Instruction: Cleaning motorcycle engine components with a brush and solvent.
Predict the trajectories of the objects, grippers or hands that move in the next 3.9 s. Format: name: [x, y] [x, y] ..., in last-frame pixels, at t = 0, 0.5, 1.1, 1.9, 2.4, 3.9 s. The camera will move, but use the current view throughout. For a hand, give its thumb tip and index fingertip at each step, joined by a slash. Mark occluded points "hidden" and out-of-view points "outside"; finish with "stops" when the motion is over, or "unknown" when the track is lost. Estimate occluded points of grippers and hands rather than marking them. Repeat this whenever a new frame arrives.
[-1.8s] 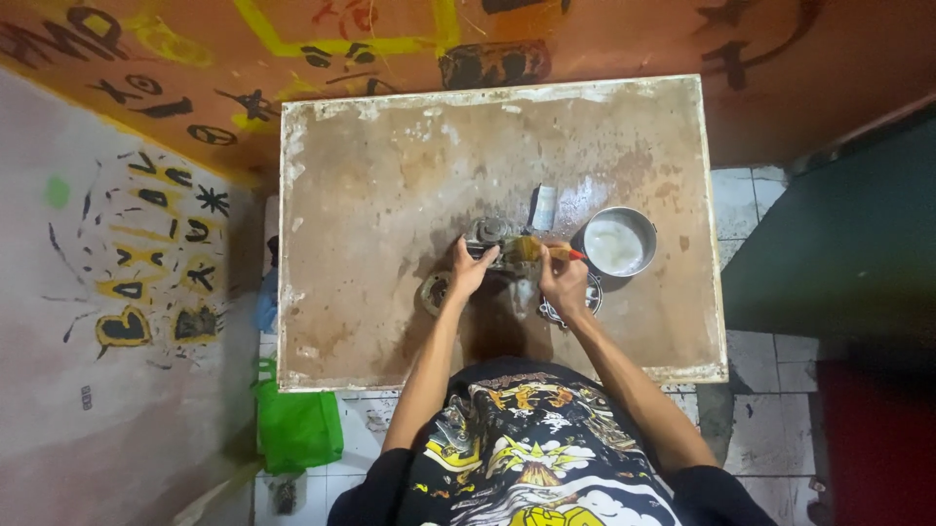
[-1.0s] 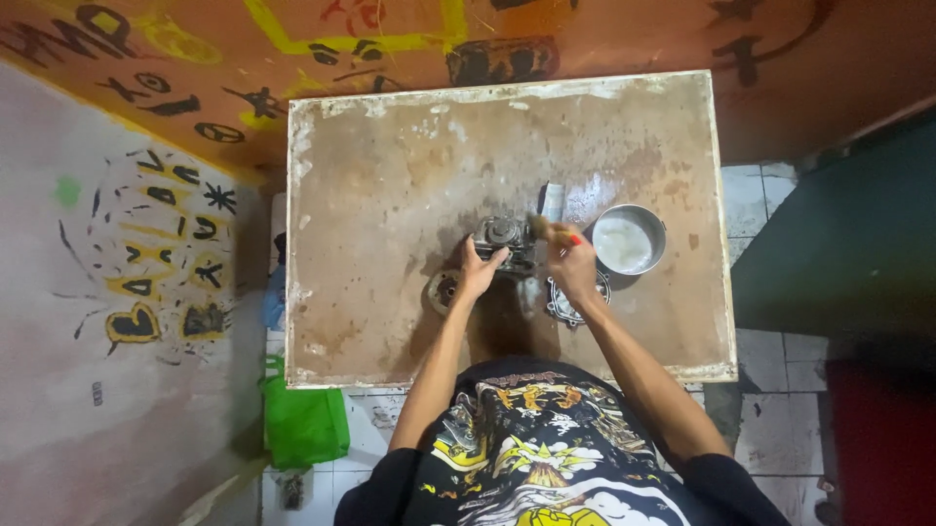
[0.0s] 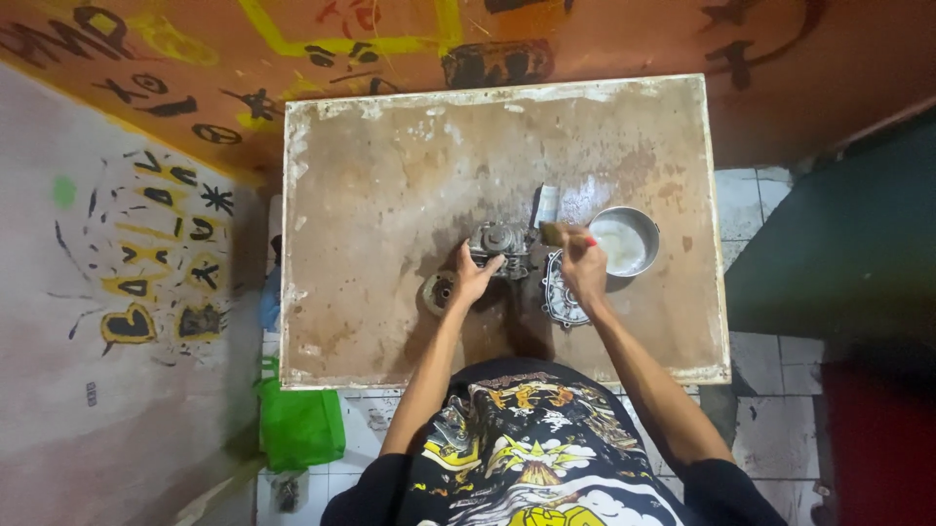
wooden paintbrush with red tip: [566, 237] [566, 247] [557, 249] [548, 259] [545, 268] [552, 270]
right hand: [562, 236]/[563, 233] [557, 247]/[555, 246] [555, 250]/[558, 247] [547, 257]/[547, 252] [547, 264]/[546, 262] [546, 268]/[545, 263]

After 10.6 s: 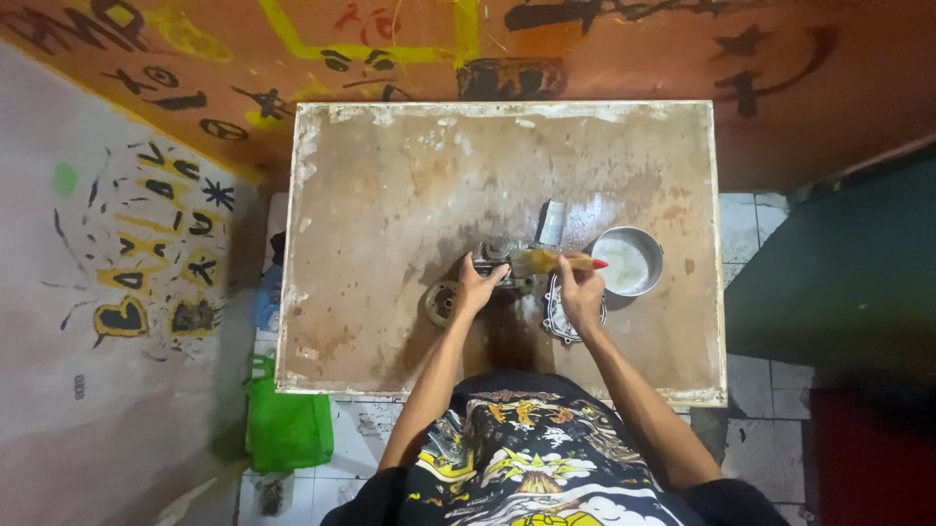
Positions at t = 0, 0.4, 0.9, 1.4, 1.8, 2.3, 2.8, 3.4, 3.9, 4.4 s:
left hand: [507, 266]/[476, 248] [509, 261]/[475, 244] [507, 262]/[479, 243] [507, 264]/[479, 246] [505, 267]/[475, 242] [505, 273]/[490, 237] [517, 266]/[483, 239] [515, 289]/[500, 232] [494, 279]/[493, 237] [488, 272]/[496, 232]
right hand: [557, 263]/[556, 259] [562, 257]/[563, 256] [579, 256]/[580, 255] [576, 253]/[575, 253] [560, 262]/[560, 262] [552, 260]/[552, 259] [570, 246]/[569, 245] [577, 243]/[574, 241] [577, 250]/[578, 248] [583, 259]/[582, 259]

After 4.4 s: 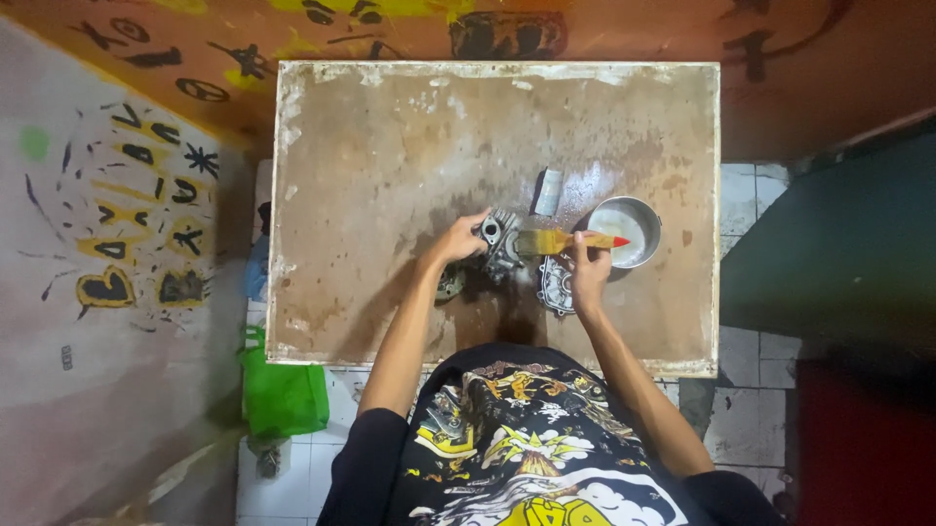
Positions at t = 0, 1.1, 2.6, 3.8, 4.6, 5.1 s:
wooden paintbrush with red tip: [570, 241] [554, 244] [521, 261] [558, 234] [503, 267] [639, 231]
left hand: [482, 247]/[491, 205] [491, 247]/[486, 230] [479, 261]/[478, 230] stops
right hand: [580, 235]/[579, 234] [546, 244]/[549, 239] [522, 259]/[525, 255] [545, 241]/[547, 241] [521, 273]/[516, 258] [641, 219]/[641, 226]

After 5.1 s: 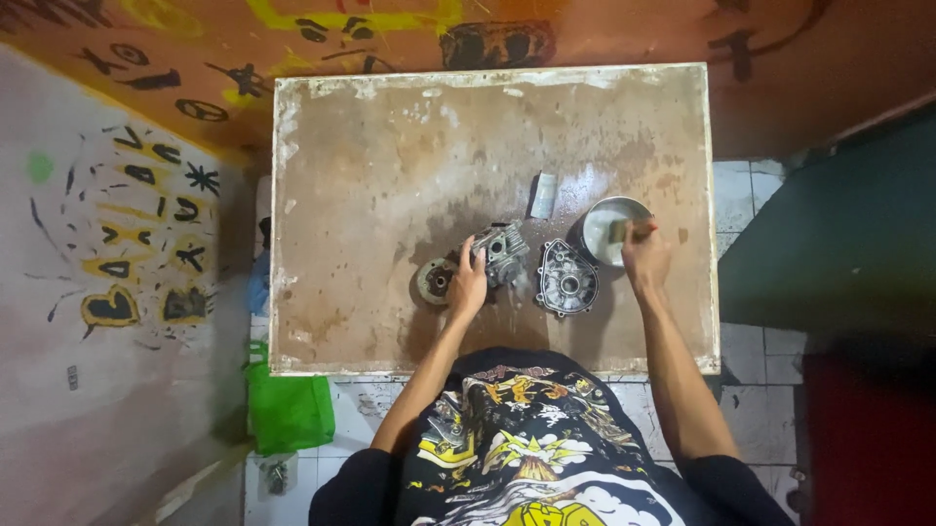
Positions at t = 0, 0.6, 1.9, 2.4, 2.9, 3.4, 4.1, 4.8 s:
wooden paintbrush with red tip: [632, 229] [618, 223] [513, 266] [500, 264] [517, 250] [535, 238] [508, 252] [500, 267]
right hand: [634, 217]/[634, 225] [612, 218]/[617, 218] [514, 269]/[514, 259] [510, 262]/[505, 259] [522, 252]/[522, 252] [532, 252]/[532, 239] [512, 258]/[508, 254] [504, 261]/[501, 257]

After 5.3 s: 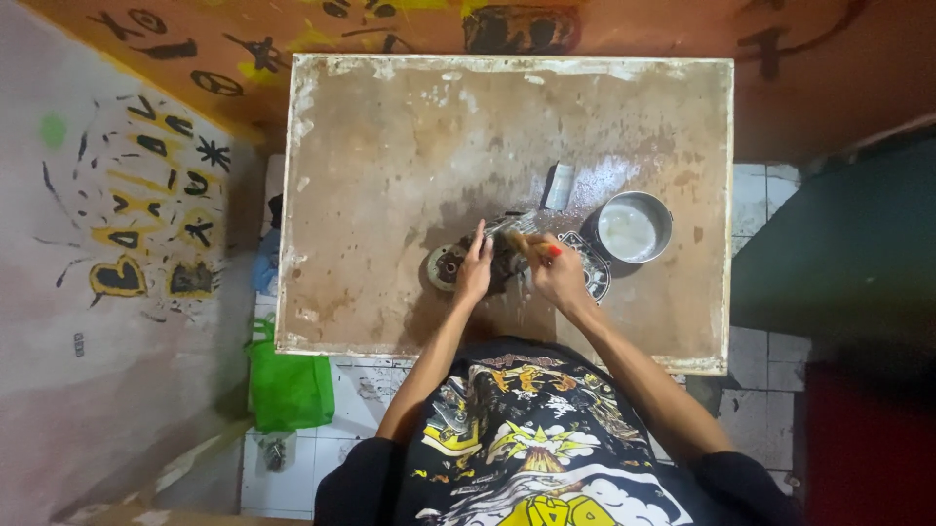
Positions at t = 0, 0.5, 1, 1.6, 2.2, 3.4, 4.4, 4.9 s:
wooden paintbrush with red tip: [532, 245] [520, 253] [526, 241] [512, 245] [518, 260] [544, 239] [522, 258] [519, 250]

